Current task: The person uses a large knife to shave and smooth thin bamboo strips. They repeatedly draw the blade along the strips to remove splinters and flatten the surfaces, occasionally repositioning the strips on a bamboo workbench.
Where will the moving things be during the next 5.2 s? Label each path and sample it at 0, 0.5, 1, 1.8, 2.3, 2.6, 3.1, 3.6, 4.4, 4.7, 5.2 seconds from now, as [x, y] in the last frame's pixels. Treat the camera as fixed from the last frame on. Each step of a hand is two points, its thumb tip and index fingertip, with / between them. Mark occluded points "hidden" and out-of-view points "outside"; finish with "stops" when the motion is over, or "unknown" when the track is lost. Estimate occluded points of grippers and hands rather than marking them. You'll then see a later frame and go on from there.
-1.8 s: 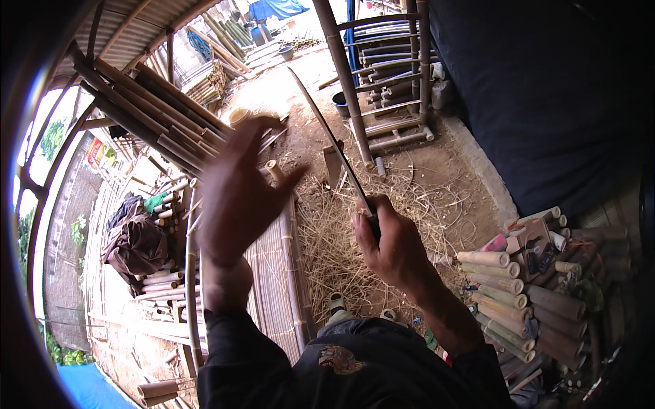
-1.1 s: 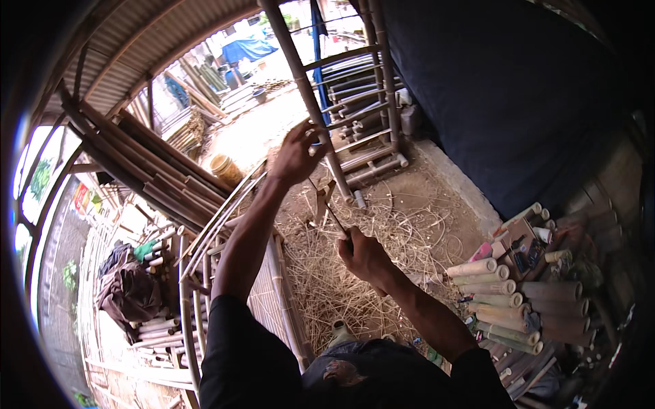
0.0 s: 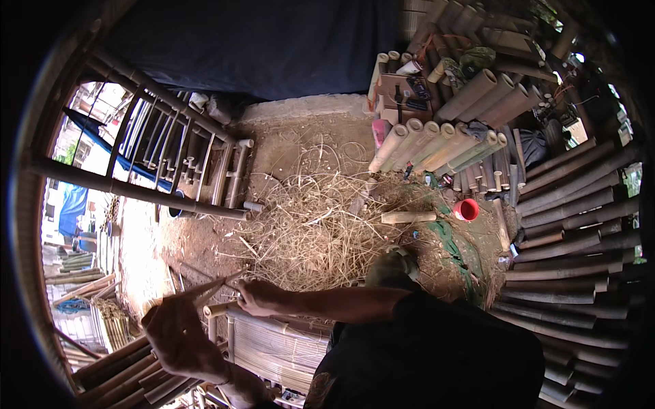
large knife with wooden handle: [227, 301] [241, 284] [292, 205] [326, 190] [324, 215] [337, 212] [374, 181] [304, 222] [280, 294] [276, 267] [293, 232]
long thin bamboo strip: [200, 291] [239, 228] [291, 165] [263, 194] [263, 187] [262, 198] [304, 317] [314, 379] [334, 379] [320, 393] [313, 340]
long thin bamboo strip: hidden [223, 254] [274, 172] [250, 205] [251, 198] [252, 211] [238, 341] [333, 397] hidden hidden hidden
left hand: [178, 304]/[175, 302] [96, 298]/[92, 294] [149, 106]/[126, 117] [139, 178]/[139, 177] [145, 176]/[160, 175] [141, 200]/[155, 200] unknown
right hand: [240, 304]/[247, 290] [262, 281]/[262, 271] [321, 212]/[315, 203] [345, 192]/[348, 190] [333, 213]/[333, 212] [355, 218]/[363, 214] [390, 193]/[394, 192] [317, 228]/[323, 225] [279, 301]/[284, 302] [268, 270]/[271, 280] [287, 243]/[288, 247]

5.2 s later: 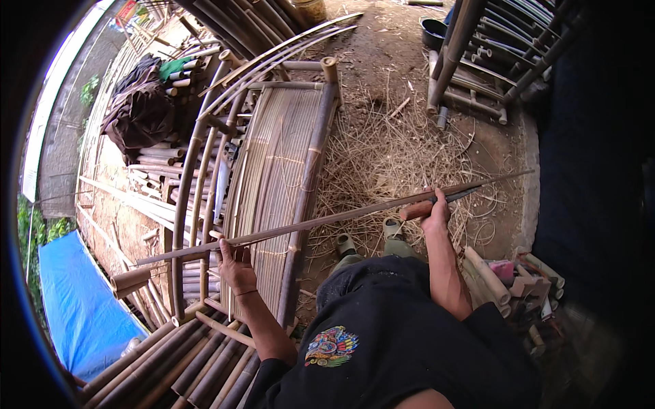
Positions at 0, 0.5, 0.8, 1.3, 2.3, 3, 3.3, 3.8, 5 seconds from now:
large knife with wooden handle: [448, 197] [421, 193] [406, 200] [368, 183] [385, 176] [460, 228] [424, 219] hidden [398, 190]
long thin bamboo strip: [333, 219] [253, 215] [149, 146] [216, 64] [314, 108] [407, 121] [414, 146] [434, 147] [390, 153]
left hand: [222, 242]/[222, 235] [167, 236]/[176, 230] [149, 128]/[159, 136] [254, 54]/[249, 55] [212, 72]/[261, 82] [296, 13]/[367, 43] [394, 140]/[389, 151] [429, 139]/[418, 147] [376, 120]/[383, 131]
right hand: [437, 188]/[431, 187] [417, 185]/[409, 190] [403, 219]/[402, 202] [389, 223]/[388, 190] [393, 196]/[397, 193] [456, 240]/[456, 246] [421, 222]/[420, 221] [408, 194]/[409, 194] [403, 202]/[406, 205]

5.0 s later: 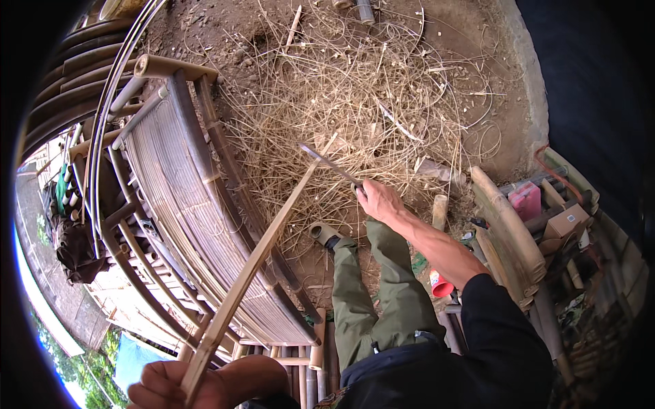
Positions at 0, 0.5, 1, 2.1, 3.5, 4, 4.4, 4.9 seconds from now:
large knife with wooden handle: [343, 173] [351, 150] [339, 155] [173, 382] outside hidden outside outside
long thin bamboo strip: [251, 266] [261, 226] [267, 202] hidden hidden hidden outside [273, 398]
right hand: [359, 189]/[366, 190] [360, 165]/[365, 168] [352, 166]/[356, 165] [225, 402]/[230, 381] outside unknown

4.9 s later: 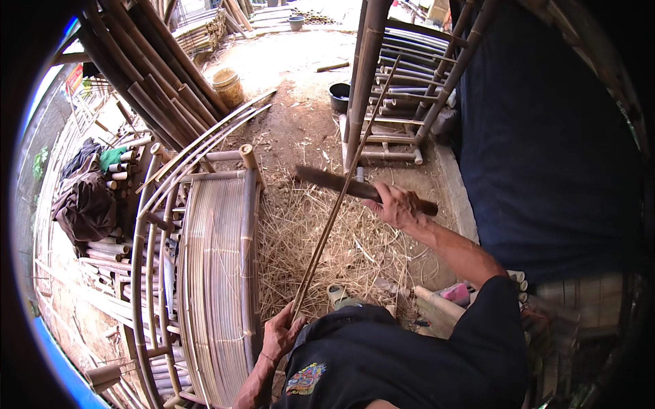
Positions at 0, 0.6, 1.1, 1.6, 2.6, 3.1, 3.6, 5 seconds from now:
large knife with wooden handle: [356, 188] [361, 198] [439, 120] [412, 158] [302, 195] [291, 252] [311, 209] [454, 107]
long thin bamboo strip: [338, 204] [343, 218] [372, 237] [299, 242] [293, 212] [293, 208] [307, 217] [317, 243]
left hand: [306, 319]/[294, 300] [299, 334]/[290, 315] [290, 370]/[288, 353] [284, 309]/[283, 301] [293, 266]/[298, 264] [288, 268]/[286, 258] [293, 292]/[291, 281] [252, 376]/[250, 383]
right hand: [365, 201]/[379, 187] [376, 201]/[392, 192] [453, 133]/[462, 141] [405, 179]/[407, 183] [313, 213]/[326, 199] [302, 250]/[320, 241] [325, 219]/[343, 214] [455, 108]/[459, 121]

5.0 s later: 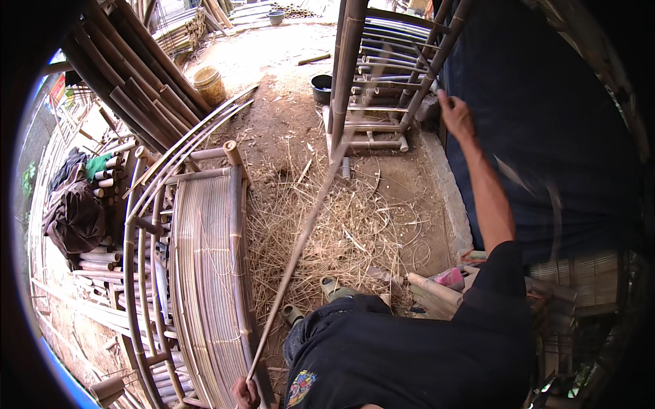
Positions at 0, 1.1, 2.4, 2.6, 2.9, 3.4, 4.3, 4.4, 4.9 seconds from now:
large knife with wooden handle: [438, 90] [279, 227] [352, 105] [392, 87] [446, 70] [350, 139] [313, 165] [331, 139] [272, 252]
long thin bamboo strip: [305, 235] [277, 196] [318, 198] [325, 200] [341, 214] [310, 243] [301, 224] [310, 220] [275, 210]
left hand: [250, 376]/[250, 383] [277, 261]/[284, 249] [279, 348]/[287, 339] [274, 355]/[284, 353] [259, 370]/[268, 381] [289, 326]/[310, 329] [296, 312]/[293, 302] [293, 324]/[291, 314] [274, 278]/[284, 270]
right hand: [440, 91]/[444, 104] [298, 229]/[315, 217] [370, 127]/[383, 127] [396, 106]/[406, 108] [446, 67]/[453, 83] [330, 160]/[335, 169] [325, 177]/[346, 175] [334, 164]/[353, 161] [287, 270]/[305, 246]

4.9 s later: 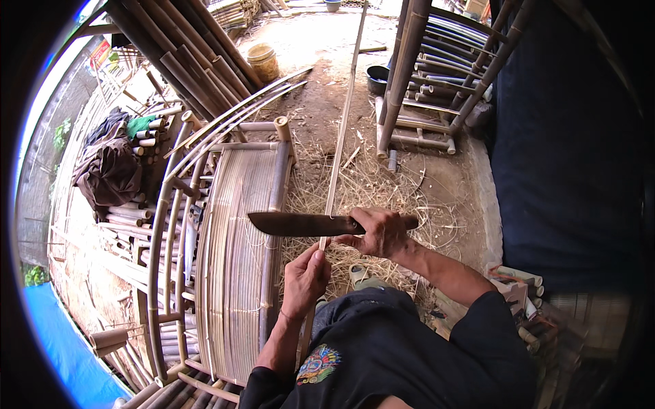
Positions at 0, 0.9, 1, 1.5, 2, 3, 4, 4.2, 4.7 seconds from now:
large knife with wooden handle: [322, 225] [377, 142] [351, 154] [359, 166] [350, 206] [420, 122] [384, 152] [380, 158] [492, 105]
long thin bamboo strip: [334, 184] [355, 215] [345, 216] [347, 208] [352, 197] [374, 217] [372, 198] [370, 201] [383, 207]
left hand: [321, 251]/[331, 245] [333, 295]/[342, 291] [335, 260]/[345, 260] [339, 259]/[346, 257] [335, 271]/[338, 265] [316, 329]/[316, 323] [341, 284]/[341, 265] [339, 291]/[340, 272] [307, 343]/[310, 329]
right hand: [336, 245]/[356, 224] [358, 168]/[362, 184] [347, 179]/[353, 190] [366, 190]/[383, 187] [364, 222]/[382, 205] [429, 139]/[444, 148] [393, 179]/[405, 181] [396, 176]/[410, 171] [488, 105]/[486, 122]

